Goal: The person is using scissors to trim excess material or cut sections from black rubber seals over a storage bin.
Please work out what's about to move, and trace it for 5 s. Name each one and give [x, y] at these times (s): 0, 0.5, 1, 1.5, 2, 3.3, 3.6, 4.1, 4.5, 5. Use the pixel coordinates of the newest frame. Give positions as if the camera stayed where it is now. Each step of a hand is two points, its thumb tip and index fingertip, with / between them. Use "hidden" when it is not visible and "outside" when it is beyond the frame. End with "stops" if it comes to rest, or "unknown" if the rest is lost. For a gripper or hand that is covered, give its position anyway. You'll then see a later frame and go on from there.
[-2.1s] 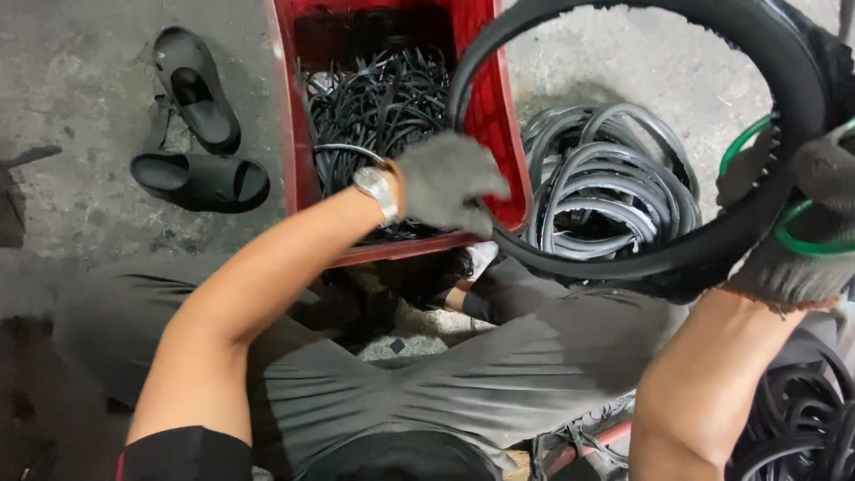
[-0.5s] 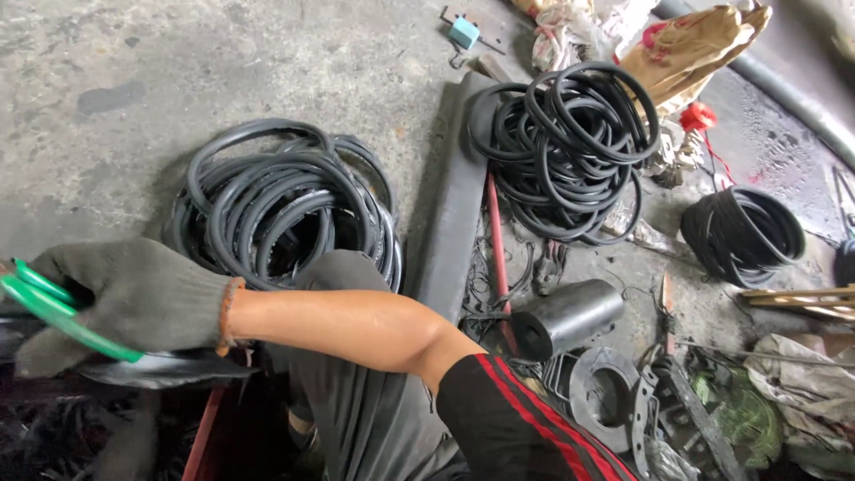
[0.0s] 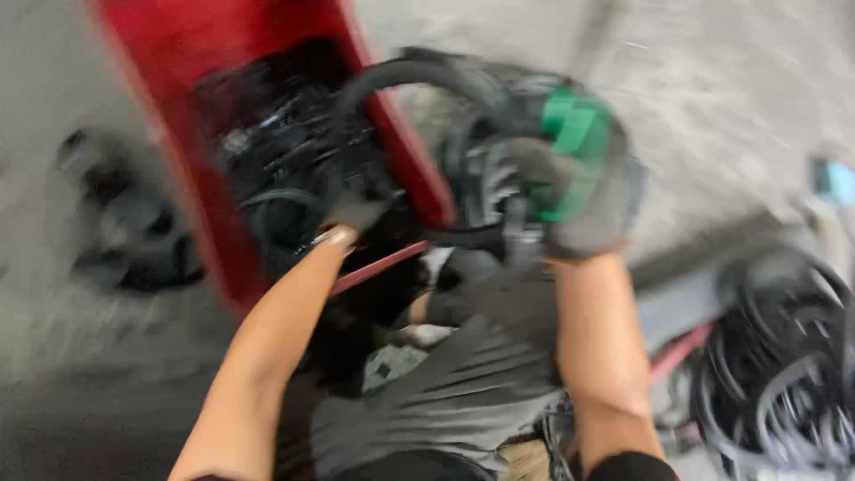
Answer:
black rubber seal ring: [448, 147] [461, 135] [420, 152] [419, 146] [438, 146] [413, 158] [348, 102] [349, 146] [400, 127] [400, 132]
green-handled scissors: [577, 127] [622, 62] [520, 89] [533, 81] [554, 82] [543, 72] [514, 111] [506, 148] [508, 118] [488, 115]
left hand: [391, 193]/[367, 197] [383, 179]/[369, 204] [385, 156]/[379, 168] [362, 129]/[332, 164] [383, 174]/[376, 182] [432, 142]/[425, 66] [186, 60]/outside [302, 147]/[256, 88] [443, 251]/[459, 205] [458, 272]/[465, 253]
right hand: [522, 152]/[539, 132] [561, 121]/[579, 95] [474, 145]/[504, 108] [478, 149]/[511, 115] [499, 134]/[519, 107] [504, 127]/[499, 112] [487, 138]/[464, 123] [482, 193]/[444, 172] [505, 123]/[473, 114] [500, 103]/[439, 143]

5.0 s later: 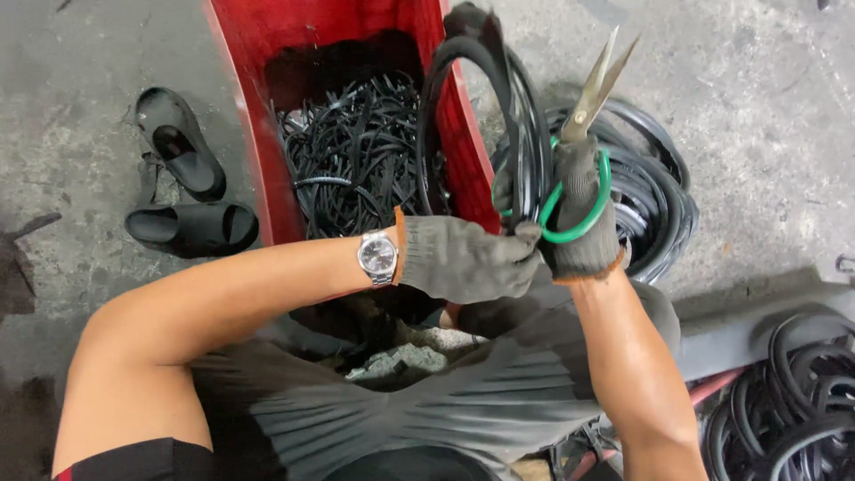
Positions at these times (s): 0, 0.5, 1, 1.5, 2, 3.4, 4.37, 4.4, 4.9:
black rubber seal ring: [488, 134] [425, 196] [425, 156] [455, 183] [436, 187] [465, 180] [467, 184] [467, 189] [506, 189]
green-handled scissors: [574, 138] [502, 163] [490, 151] [531, 157] [555, 203] [606, 204] [609, 260] [610, 258] [664, 288]
left hand: [509, 277]/[519, 262] [470, 88]/[461, 82] [400, 23]/[413, 23] [443, 137]/[450, 115] [348, 31]/[344, 40] [458, 48]/[411, 50] outside outside outside
right hand: [594, 128]/[516, 154] [491, 169]/[462, 185] [458, 190]/[457, 183] [509, 203]/[499, 180] [531, 252]/[506, 213] [601, 211]/[554, 203] [564, 268]/[561, 248] [562, 267]/[562, 248] [633, 332]/[621, 309]

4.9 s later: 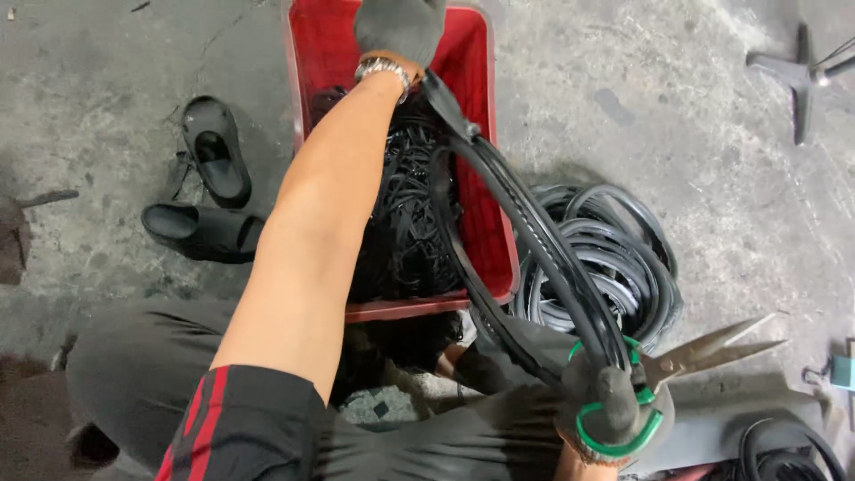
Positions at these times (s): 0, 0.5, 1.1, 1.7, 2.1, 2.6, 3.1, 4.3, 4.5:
black rubber seal ring: [528, 254] [630, 334] [611, 215] [598, 200] [590, 202] [595, 226] [690, 280] [557, 225] [544, 238]
green-handled scissors: [652, 371] [721, 429] [736, 229] [700, 221] [688, 228] [721, 268] hidden [616, 233] [621, 228]
left hand: outside/[418, 15] [406, 122]/[398, 101] [518, 244]/[522, 258] [559, 301]/[531, 253] [523, 252]/[517, 239] [379, 116]/[385, 126] [411, 150]/[394, 154] [539, 315]/[515, 307] [488, 371]/[494, 356]
right hand: [620, 407]/[611, 384] outside/[718, 479] [748, 218]/[684, 196] [737, 197]/[669, 175] [733, 200]/[672, 193] [776, 236]/[712, 222] [771, 234]/[701, 207] [674, 234]/[554, 220] [675, 235]/[557, 230]

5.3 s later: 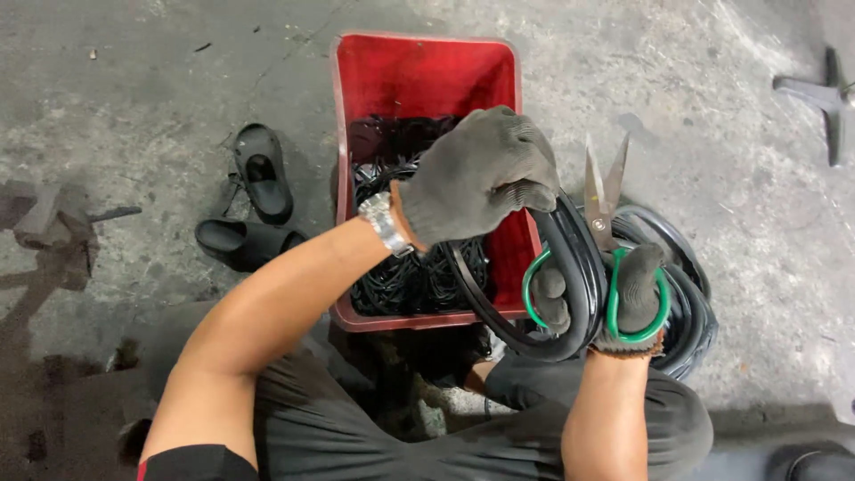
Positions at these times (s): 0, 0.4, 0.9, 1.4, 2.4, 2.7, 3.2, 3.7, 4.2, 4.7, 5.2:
black rubber seal ring: [534, 261] [525, 259] [522, 239] [459, 242] [487, 219] [514, 221] [496, 257] [495, 273] [529, 308] [515, 275] [461, 247]
green-handled scissors: [601, 240] [592, 231] [618, 225] [625, 112] [544, 221] [587, 267] [549, 391] [507, 443] [510, 411] [512, 382] [541, 350]
left hand: [551, 202]/[543, 193] [525, 169]/[518, 172] [484, 153]/[470, 142] [499, 172]/[500, 246] [494, 198]/[520, 168] [441, 157]/[449, 144] [458, 129]/[502, 131] [489, 187]/[559, 186] [530, 227]/[608, 256] [515, 259]/[582, 271] [447, 237]/[506, 234]
right hand: [655, 248]/[584, 226] [644, 248]/[585, 242] [660, 238]/[585, 232] [593, 139]/[589, 136] [500, 251]/[544, 224] [521, 272]/[556, 248] [495, 402]/[520, 366] [461, 456]/[468, 414] [457, 405]/[456, 383] [496, 383]/[486, 366] [521, 370]/[539, 367]

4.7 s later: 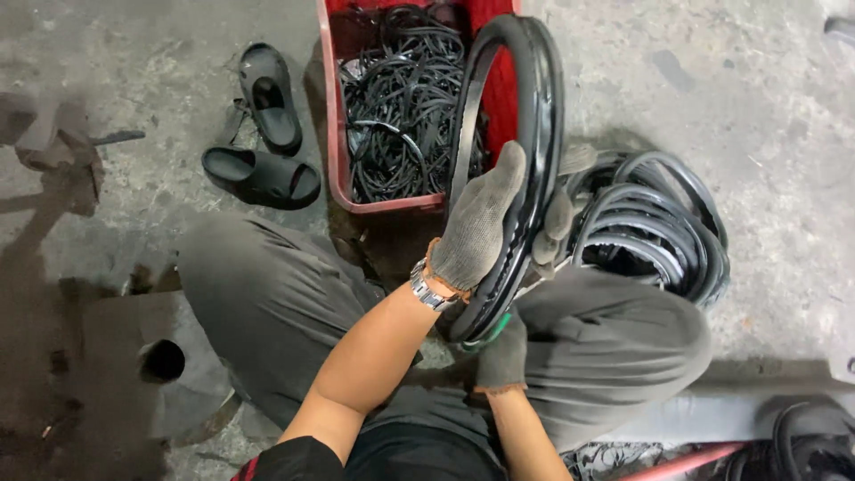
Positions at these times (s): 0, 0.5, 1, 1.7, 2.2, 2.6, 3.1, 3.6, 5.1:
black rubber seal ring: [510, 174] [458, 157] [482, 172] [471, 122] [470, 104] [469, 106] [498, 66] [436, 104] [433, 104]
green-handled scissors: [505, 310] [534, 274] [547, 307] [522, 312] [504, 288] [488, 319] [526, 289] [508, 279] [489, 248]
left hand: [510, 151]/[577, 173] [444, 143]/[505, 145] [463, 133]/[518, 130] [460, 66]/[504, 61] [449, 67]/[517, 94] [456, 91]/[505, 101] outside/[529, 81] [421, 95]/[463, 74] [426, 100]/[477, 114]
right hand: [489, 310]/[481, 295] [513, 291]/[531, 291] [496, 331]/[512, 300] [480, 331]/[482, 311] [458, 307]/[469, 288] [476, 311]/[483, 289] [501, 294]/[511, 288] [499, 297]/[513, 285] [478, 269]/[506, 261]

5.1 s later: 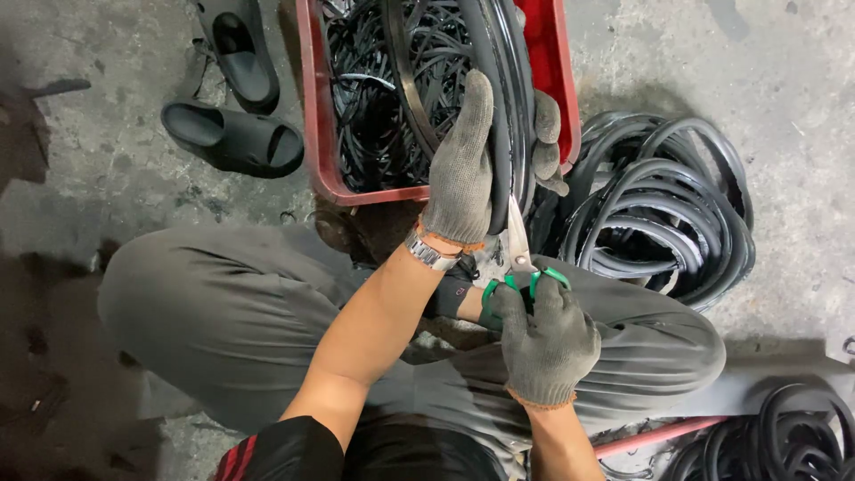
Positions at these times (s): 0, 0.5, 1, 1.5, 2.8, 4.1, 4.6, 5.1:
black rubber seal ring: [478, 87] [477, 88] [472, 86] [469, 84] [477, 84] [492, 87] [496, 87] [506, 84]
green-handled scissors: [520, 261] [521, 258] [519, 256] [517, 249] [534, 239] [549, 248] [559, 249] [626, 258]
left hand: [470, 83]/[540, 106] [469, 82]/[535, 101] [466, 83]/[534, 121] [461, 82]/[530, 114] [481, 104]/[545, 114] [507, 118]/[560, 102] [521, 126]/[563, 112] [527, 121]/[557, 110]
right hand: [505, 284]/[539, 280] [502, 285]/[535, 276] [500, 283]/[536, 276] [494, 282]/[532, 280] [509, 266]/[559, 251] [526, 277]/[567, 269] [535, 281]/[578, 265] [605, 282]/[613, 263]

